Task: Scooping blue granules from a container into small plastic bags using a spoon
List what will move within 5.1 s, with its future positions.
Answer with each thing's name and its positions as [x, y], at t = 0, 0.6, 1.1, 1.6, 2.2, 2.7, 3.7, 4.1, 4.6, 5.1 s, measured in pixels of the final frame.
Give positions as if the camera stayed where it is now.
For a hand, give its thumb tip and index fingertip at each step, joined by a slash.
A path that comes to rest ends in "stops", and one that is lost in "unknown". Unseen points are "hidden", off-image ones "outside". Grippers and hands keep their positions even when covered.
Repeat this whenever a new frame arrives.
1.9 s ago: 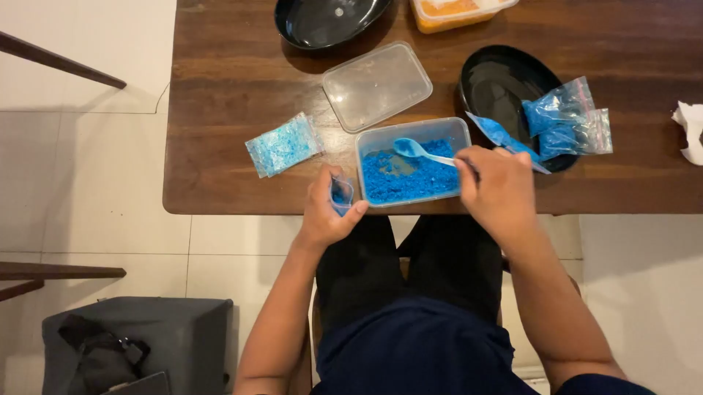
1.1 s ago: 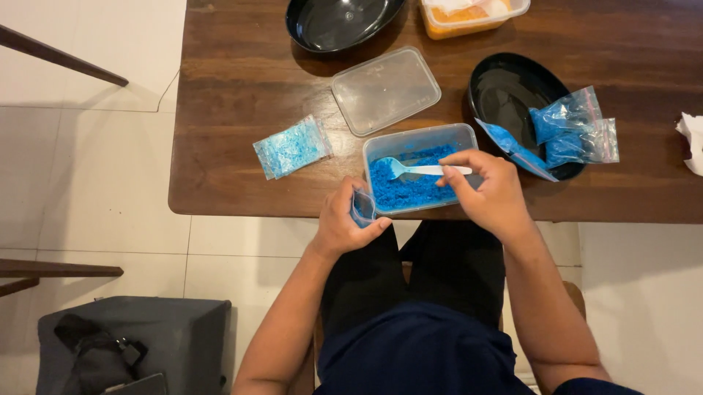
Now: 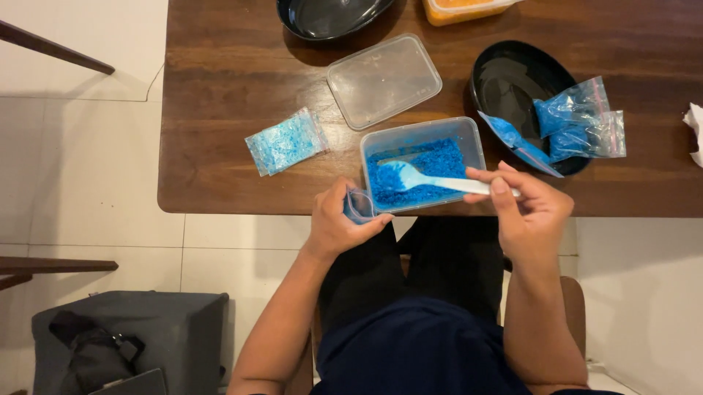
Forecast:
white plastic spoon: [445, 182] [421, 209] [394, 230] [478, 166] [476, 169] [481, 166] [498, 167] [529, 151] [468, 153] [456, 155]
small zip bag: [359, 206] [366, 210] [367, 216] [419, 182] [422, 179] [425, 178] [428, 180] [399, 169] [368, 175] [377, 177]
left hand: [390, 217]/[354, 201] [393, 223]/[359, 200] [397, 240]/[363, 209] [428, 176]/[443, 150] [420, 167]/[438, 144] [417, 164]/[437, 144] [424, 179]/[444, 145] [433, 205]/[413, 133] [382, 195]/[374, 155] [407, 201]/[381, 166]
right hand: [493, 176]/[477, 177] [460, 203]/[449, 208] [404, 232]/[396, 226] [523, 140]/[503, 143] [510, 158]/[493, 160] [518, 155]/[502, 155] [548, 152]/[526, 154] [600, 140]/[576, 143] [492, 154]/[527, 118] [510, 189]/[526, 178]

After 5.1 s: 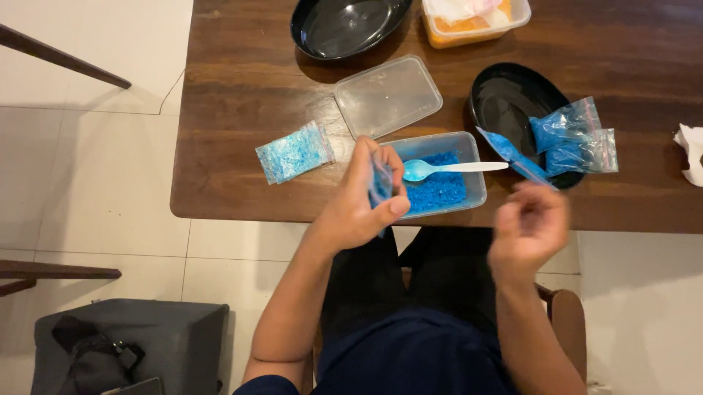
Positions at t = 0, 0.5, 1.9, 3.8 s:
small zip bag: [380, 187] [443, 207] [594, 162] [594, 154]
left hand: [408, 206]/[385, 174] [431, 184]/[425, 195] [381, 175]/[383, 163] [490, 328]/[482, 296]
right hand: [507, 200]/[522, 189] [460, 202]/[452, 209] [599, 178]/[590, 183] [498, 260]/[457, 242]

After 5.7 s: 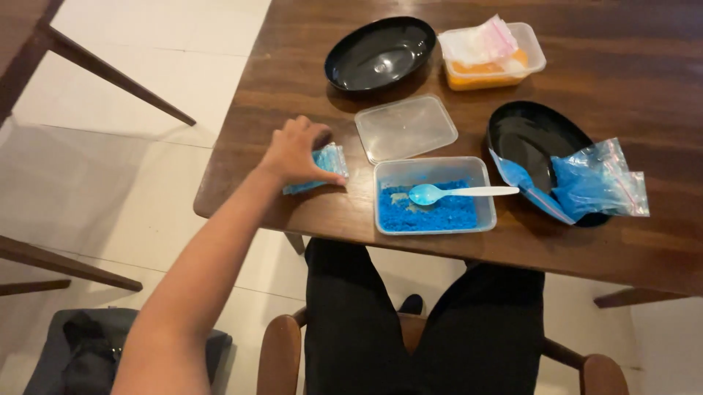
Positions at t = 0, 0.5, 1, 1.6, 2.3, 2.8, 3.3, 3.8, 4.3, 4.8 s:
white plastic spoon: [461, 192] [461, 192] [461, 192] [456, 195] [441, 179] [443, 180] [450, 191] [435, 206] [445, 187] [431, 209]
small zip bag: [326, 161] [327, 153] [315, 128] [351, 168] [363, 192] [356, 191] [369, 195] [371, 204] [374, 206] [374, 211]
left hand: [344, 186]/[325, 131] [344, 177]/[328, 136] [344, 145]/[303, 88] [375, 182]/[348, 135] [377, 207]/[366, 158] [371, 199]/[363, 169] [390, 219]/[370, 187] [409, 225]/[371, 193] [417, 232]/[378, 190] [415, 233]/[377, 194]

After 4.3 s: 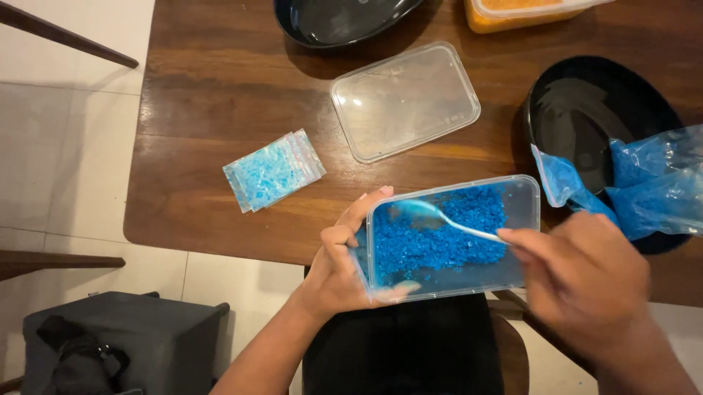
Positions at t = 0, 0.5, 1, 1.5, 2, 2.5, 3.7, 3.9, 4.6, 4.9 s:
white plastic spoon: [461, 228] [440, 265] [464, 256] [462, 252] [469, 252] [469, 254] [470, 247] stops
clear container of blue granules: [451, 238] [451, 240] [452, 243] [446, 224] stops
small zip bag: [360, 255] [360, 264] [361, 269] [359, 241] [337, 241] [348, 241] [314, 234] [311, 231] [362, 252] [370, 253]
left hand: [421, 287]/[365, 236] [418, 291]/[364, 241] [420, 296]/[364, 248] [416, 287]/[360, 227] [379, 265]/[334, 210] [387, 260]/[346, 217] [344, 231]/[322, 203] [372, 256]/[324, 180] [420, 297]/[368, 227] [417, 293]/[372, 230]
right hand: [520, 243]/[498, 235] [501, 278]/[469, 272] [504, 258]/[486, 252] [507, 246]/[495, 243] [517, 237]/[495, 239] [516, 239]/[494, 239] [510, 237]/[491, 237] [505, 237]/[487, 236] [509, 252]/[490, 237] [511, 248]/[493, 235]

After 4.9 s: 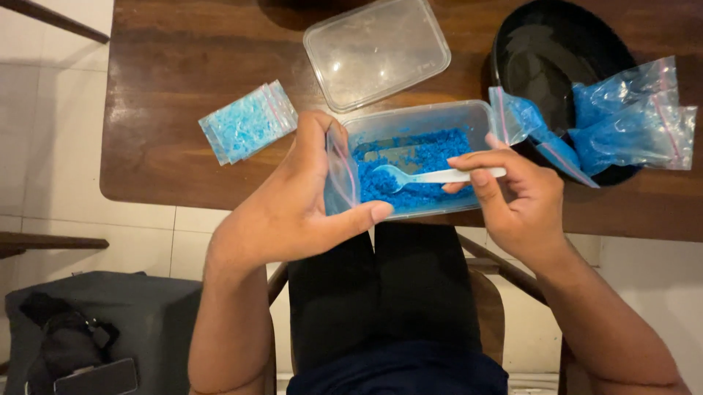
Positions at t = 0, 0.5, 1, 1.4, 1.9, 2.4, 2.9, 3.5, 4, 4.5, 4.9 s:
white plastic spoon: [434, 177] [446, 168] [502, 160] [488, 182] [421, 213] [359, 211] [470, 163] [403, 193] [431, 215] [440, 188] [419, 213]
clear container of blue granules: [417, 161] [417, 161] [417, 161] [417, 161] [417, 161] [417, 161] [417, 161] [417, 161] [410, 173] stops
small zip bag: [341, 176] [354, 178] [372, 180] [390, 191] [388, 185] [341, 171] [293, 162] [322, 200] [331, 201] [333, 208] [331, 208]
left hand: [385, 210]/[343, 156] [403, 229]/[348, 165] [420, 222]/[363, 163] [434, 235]/[382, 173] [431, 218]/[388, 164] [389, 200]/[337, 142] [352, 202]/[295, 154] [374, 232]/[330, 159] [389, 231]/[339, 150] [390, 234]/[342, 170] [392, 231]/[339, 174]
right hand: [474, 172]/[459, 165] [493, 160]/[475, 158] [597, 153]/[560, 151] [561, 175]/[530, 168] [458, 228]/[407, 200] [392, 207]/[357, 184] [584, 158]/[535, 157] [435, 213]/[419, 203] [488, 225]/[463, 221] [486, 200]/[464, 195] [466, 216]/[443, 219]

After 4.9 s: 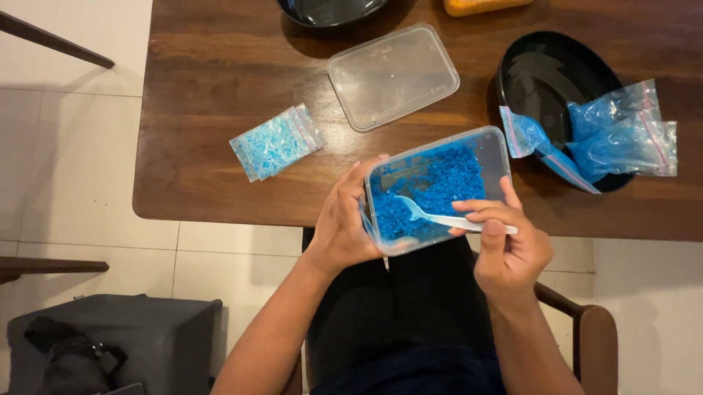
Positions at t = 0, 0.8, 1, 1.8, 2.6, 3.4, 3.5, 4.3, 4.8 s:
white plastic spoon: [450, 221] [440, 204] [442, 203] [452, 201] [453, 202] [432, 216] [433, 215] [365, 228] [392, 220]
clear container of blue granules: [438, 191] [434, 174] stops
small zip bag: [366, 219] [341, 202] [338, 200] [343, 203] [338, 207] [343, 216] [343, 217] [350, 207] [350, 212]
left hand: [421, 239]/[375, 188] [371, 215]/[338, 186] [367, 210]/[336, 184] [384, 230]/[342, 193] [370, 224]/[345, 199] [384, 235]/[348, 203] [384, 238]/[347, 203] [384, 231]/[345, 193] [386, 231]/[343, 198]
right hand: [497, 221]/[471, 226] [462, 204]/[453, 209] [465, 203]/[457, 206] [487, 200]/[472, 204] [490, 197]/[478, 195] [477, 206]/[461, 208] [477, 204]/[461, 207] [373, 236]/[367, 219] [415, 228]/[391, 214]

